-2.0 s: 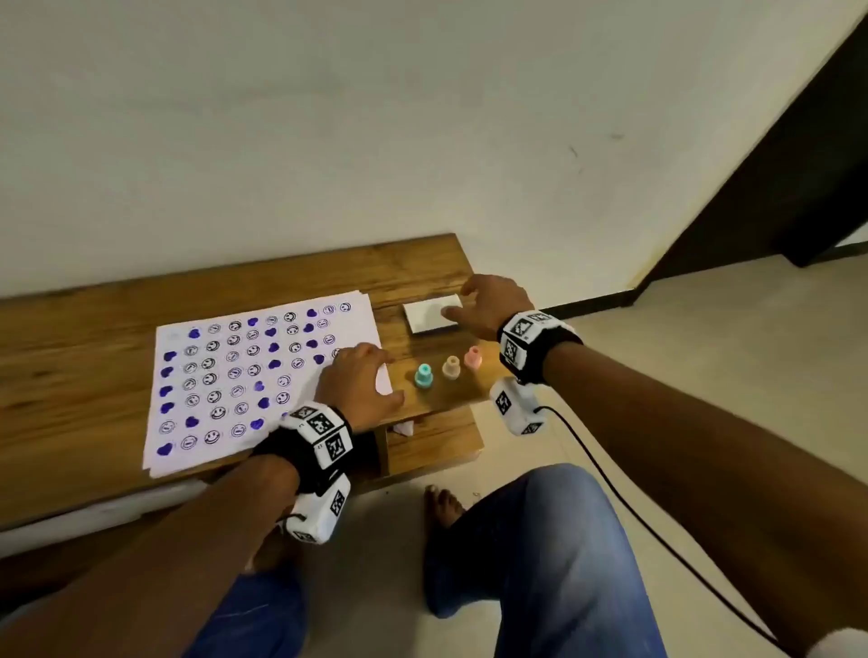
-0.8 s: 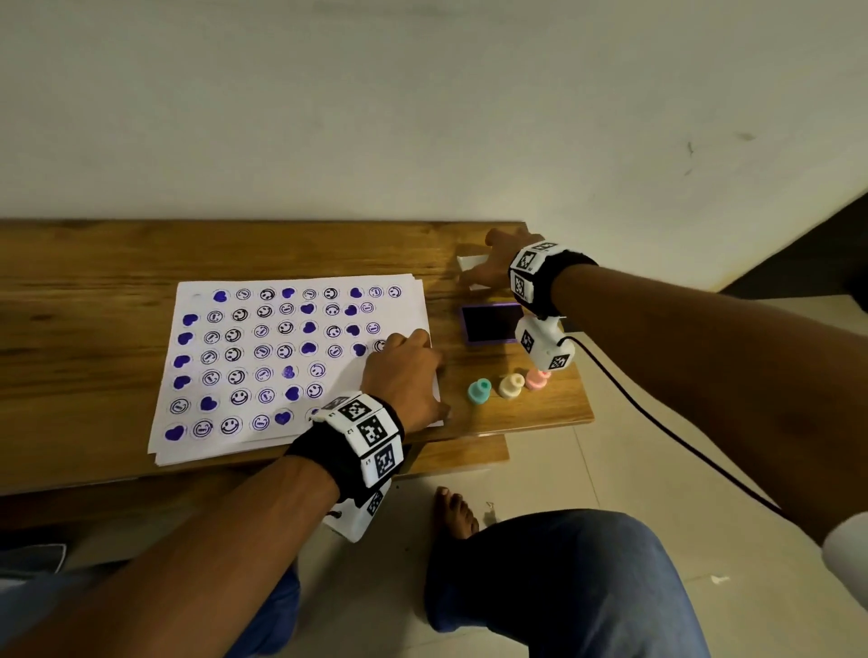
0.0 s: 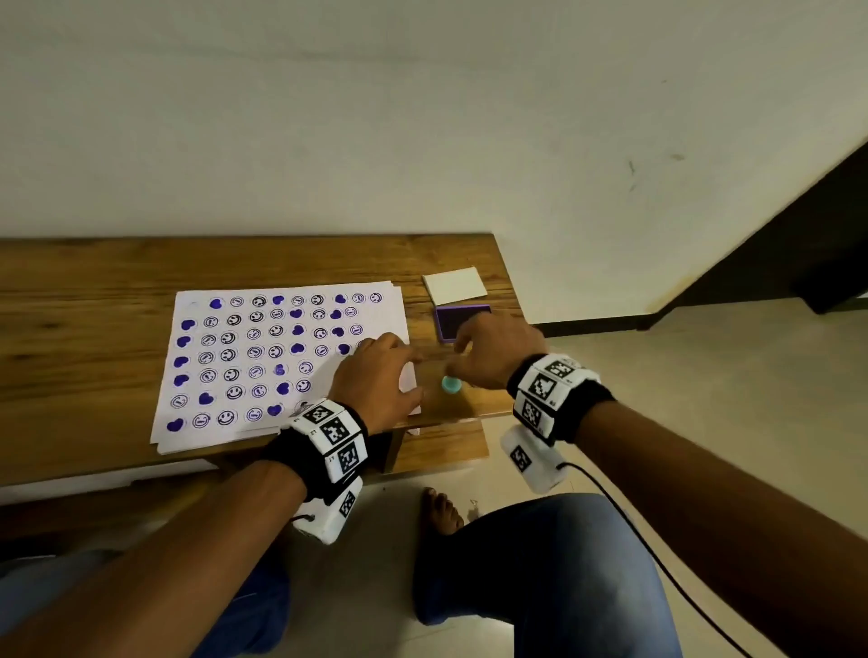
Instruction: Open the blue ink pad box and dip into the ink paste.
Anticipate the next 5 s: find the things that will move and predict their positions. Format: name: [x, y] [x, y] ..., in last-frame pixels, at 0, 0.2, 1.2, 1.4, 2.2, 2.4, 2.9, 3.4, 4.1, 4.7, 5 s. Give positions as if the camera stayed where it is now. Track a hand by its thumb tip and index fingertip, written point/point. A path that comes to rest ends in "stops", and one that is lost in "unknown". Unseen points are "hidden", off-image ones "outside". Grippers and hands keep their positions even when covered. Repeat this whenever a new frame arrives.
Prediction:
blue stamp: [452, 383] [451, 375] [444, 382] [451, 379] [499, 358] [504, 364] [503, 359] [494, 306] [480, 311] [472, 322] [472, 323]
left hand: [426, 387]/[420, 358] [408, 381]/[404, 374] [454, 394]/[446, 366] [457, 390]/[446, 366] [468, 406]/[463, 384] [471, 404]/[464, 384] [466, 393]/[453, 359] [451, 354]/[434, 302] [453, 352]/[439, 311] stops
right hand: [448, 365]/[458, 355] [445, 379]/[454, 367] [455, 369]/[453, 378] [465, 369]/[457, 376] [513, 349]/[508, 353] [518, 354]/[516, 357] [513, 350]/[513, 350] [495, 300]/[500, 292] [478, 305]/[482, 298] [469, 321]/[475, 313] [468, 325]/[477, 315]

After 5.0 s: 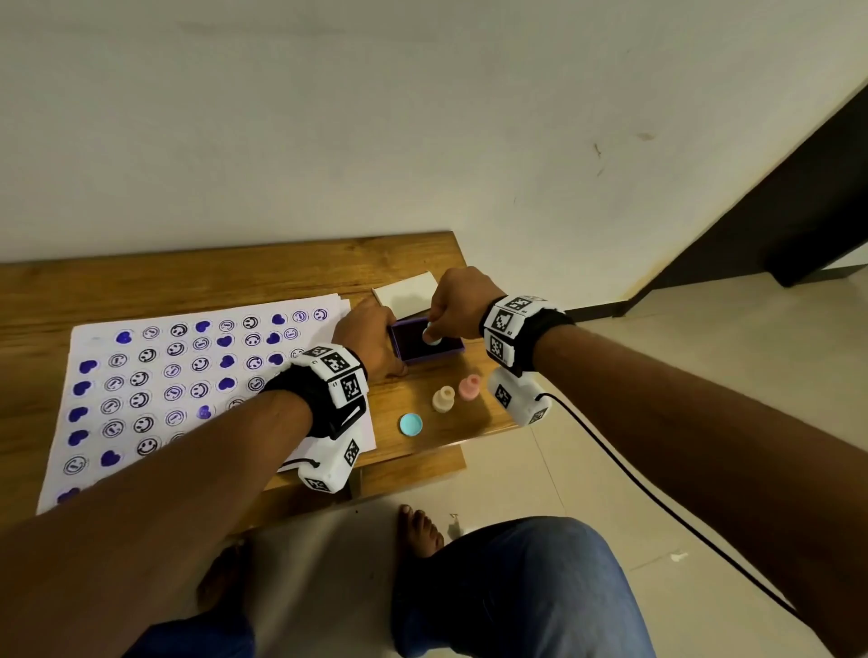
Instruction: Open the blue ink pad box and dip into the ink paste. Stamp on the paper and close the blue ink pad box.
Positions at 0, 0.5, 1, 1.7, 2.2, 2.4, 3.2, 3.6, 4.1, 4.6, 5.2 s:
blue stamp: [431, 336] [445, 308] [339, 352] [266, 399] [256, 401] [258, 400] [272, 370] [384, 343] [445, 386] [458, 400] [449, 410]
left hand: [410, 371]/[394, 329] [398, 371]/[386, 322] [213, 421]/[206, 379] [238, 456]/[219, 391] [242, 452]/[219, 389] [239, 452]/[219, 389] [241, 454]/[217, 397] [237, 458]/[217, 393] [288, 410]/[279, 381] [429, 441]/[419, 403] [422, 433]/[420, 393]
right hand: [426, 340]/[436, 328] [441, 310]/[452, 298] [330, 361]/[350, 346] [249, 404]/[271, 381] [236, 410]/[261, 392] [238, 411]/[262, 391] [252, 380]/[280, 374] [377, 340]/[392, 335] [441, 388]/[449, 380] [459, 402]/[469, 388] [447, 409]/[457, 393]

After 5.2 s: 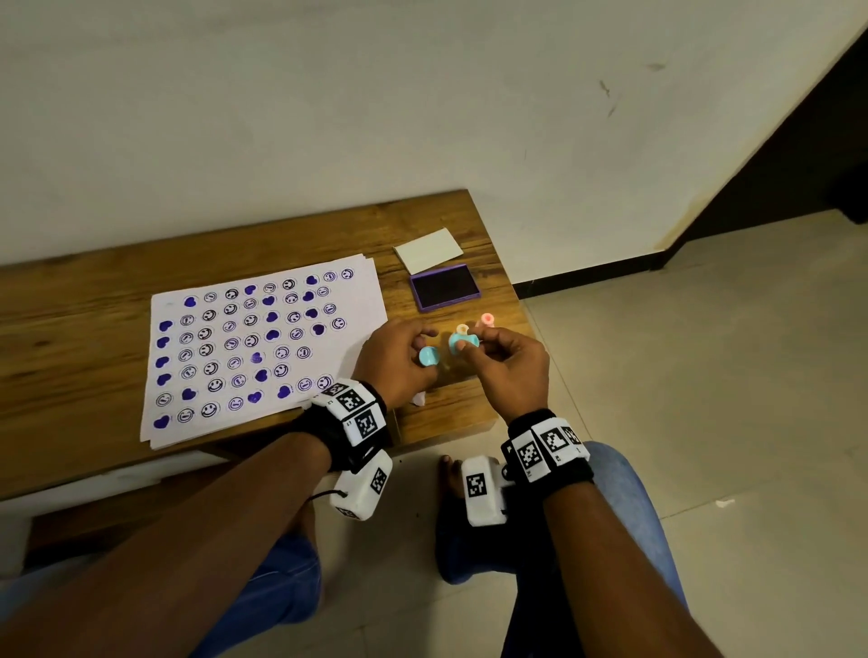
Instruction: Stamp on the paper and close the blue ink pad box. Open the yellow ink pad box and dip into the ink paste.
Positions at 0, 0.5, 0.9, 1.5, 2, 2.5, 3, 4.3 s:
blue stamp: [462, 342] [449, 350] [452, 350] [449, 351] [401, 330] [316, 243] stops
pale yellow stamp: [462, 330] [462, 330] [462, 330] [462, 330] [458, 327] [454, 324] [449, 321] [475, 304]
left hand: [441, 366]/[438, 332] [443, 364]/[436, 325] [450, 363]/[445, 324] [452, 366]/[448, 331] [414, 343]/[410, 321] [326, 253]/[322, 250] [331, 242]/[324, 222] [437, 360]/[437, 333]
right hand: [461, 341]/[471, 328] [451, 348]/[457, 336] [455, 347]/[459, 335] [460, 336]/[449, 342] [430, 323]/[434, 321] [451, 326]/[453, 307] [444, 319]/[451, 305] [481, 304]/[484, 290]

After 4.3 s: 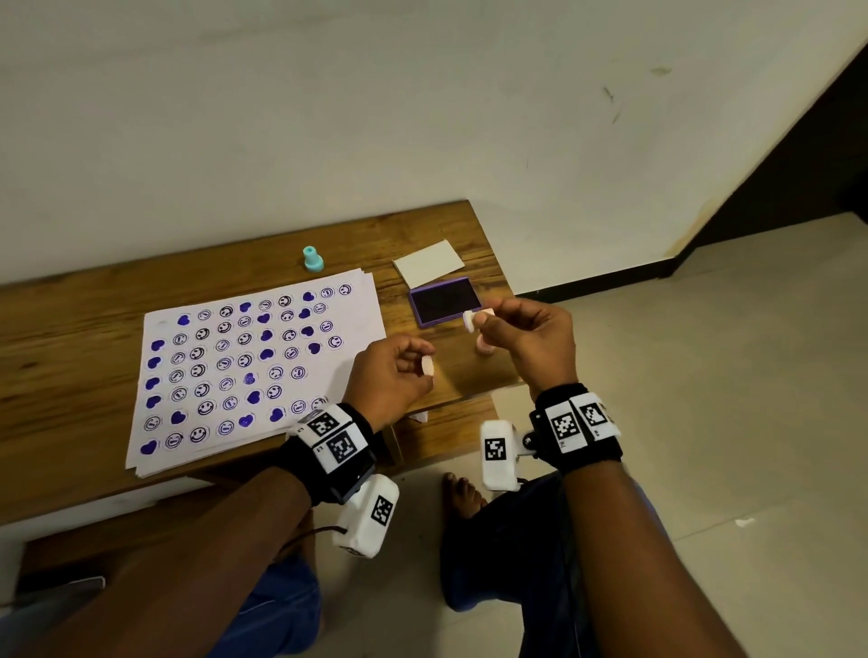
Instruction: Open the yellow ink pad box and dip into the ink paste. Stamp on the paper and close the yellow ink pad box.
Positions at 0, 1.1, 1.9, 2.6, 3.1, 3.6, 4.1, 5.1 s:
pale yellow stamp: [476, 319] [478, 294] [447, 287] [443, 296] [448, 286] [464, 266] [335, 336] [306, 364]
left hand: [436, 378]/[436, 349] [423, 327]/[412, 280] [431, 329]/[414, 292] [428, 330]/[412, 291] [429, 329]/[414, 295] [373, 312]/[356, 276] [258, 393]/[237, 338] [261, 404]/[243, 355]
right hand: [482, 319]/[485, 305] [471, 294]/[481, 284] [441, 285]/[445, 274] [441, 303]/[445, 288] [445, 289]/[452, 275] [472, 269]/[468, 258] [329, 336]/[334, 314] [296, 358]/[303, 346]

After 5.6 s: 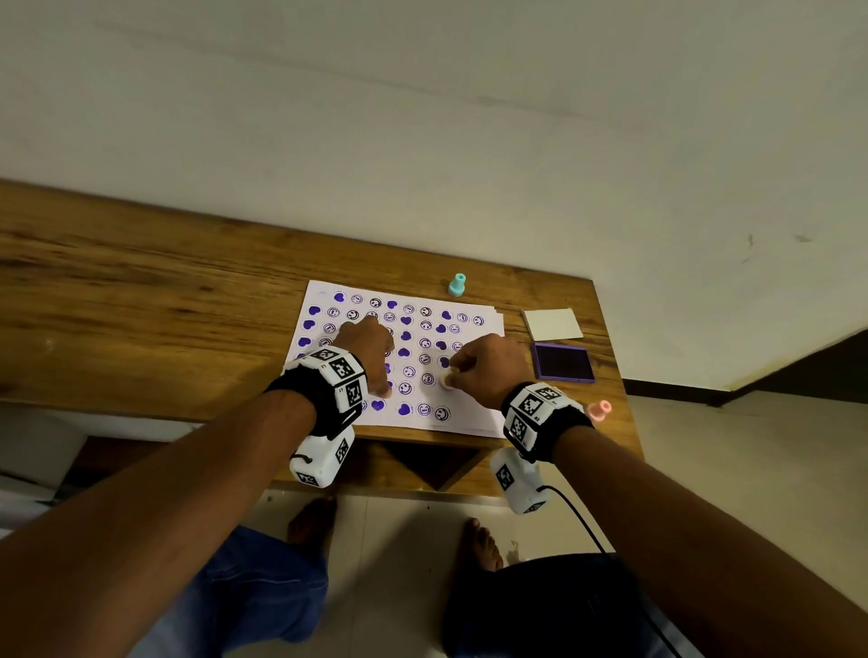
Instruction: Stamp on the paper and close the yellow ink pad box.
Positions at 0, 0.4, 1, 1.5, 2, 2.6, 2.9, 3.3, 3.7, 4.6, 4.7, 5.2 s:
pale yellow stamp: [448, 379] [445, 382] [448, 382] [542, 356] [613, 380] [619, 419] [616, 422] [599, 422] [600, 421] [586, 421] [588, 422] [544, 409]
pale yellow stamp cap: [552, 421] [552, 421] [552, 421] [552, 421] [552, 421] [552, 422] [554, 420] [555, 414] [569, 415] hidden hidden hidden
left hand: [396, 394]/[386, 346] [395, 395]/[385, 348] [398, 395]/[386, 350] [396, 395]/[387, 346] [439, 364]/[435, 335] [562, 432]/[558, 405] [564, 433]/[561, 413] [561, 432]/[562, 407] [577, 431]/[575, 401] [569, 434]/[569, 403] [571, 435]/[572, 403] [536, 422]/[538, 396]
right hand: [445, 373]/[450, 365] [439, 383]/[451, 368] [443, 376]/[452, 365] [530, 354]/[541, 347] [597, 377]/[606, 367] [597, 413]/[607, 406] [592, 416]/[601, 409] [578, 417]/[586, 406] [582, 418]/[590, 407] [585, 407]/[579, 406] [587, 410]/[581, 405] [547, 397]/[539, 396]

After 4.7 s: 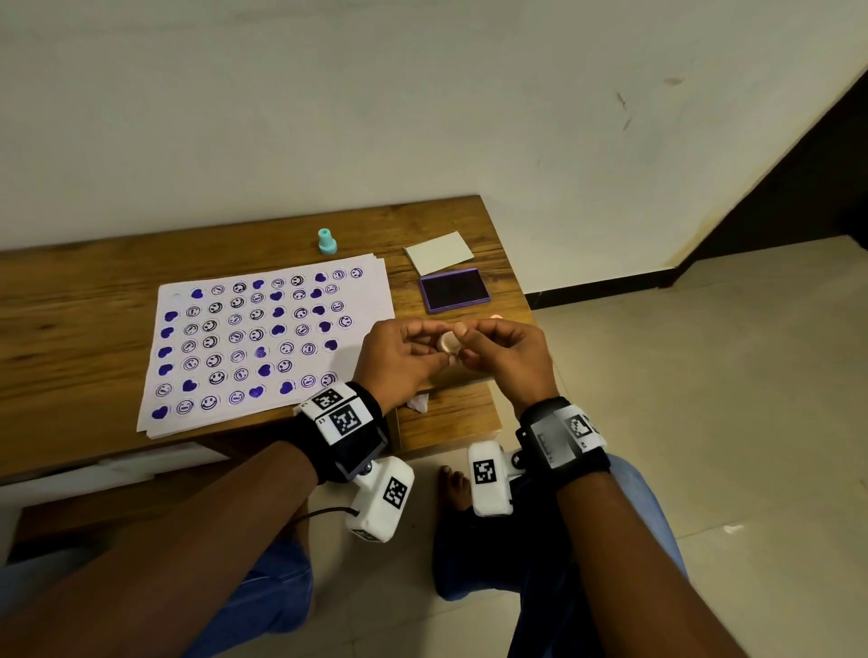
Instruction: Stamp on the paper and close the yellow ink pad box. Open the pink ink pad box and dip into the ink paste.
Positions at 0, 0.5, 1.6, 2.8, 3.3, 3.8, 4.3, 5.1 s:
pale yellow stamp: [450, 342] [396, 342] [319, 249] [296, 237] stops
pink stamp: [496, 317] [496, 317] hidden [467, 322] [461, 310] [450, 319] [445, 321] [476, 296]
pink stamp cap: hidden hidden hidden hidden hidden hidden [441, 319] [451, 344]
left hand: [453, 361]/[450, 327] [408, 358]/[407, 331] [340, 275]/[329, 249] [302, 249]/[291, 239] [323, 244]/[315, 228] [450, 338]/[439, 302] [449, 328]/[444, 305] [457, 348]/[458, 330]
right hand: [460, 330]/[459, 327] [408, 329]/[410, 330] [467, 310]/[473, 294] [457, 326]/[458, 311] [448, 313]/[454, 294] [452, 315]/[450, 306] [454, 311]/[451, 305] [473, 297]/[484, 278]

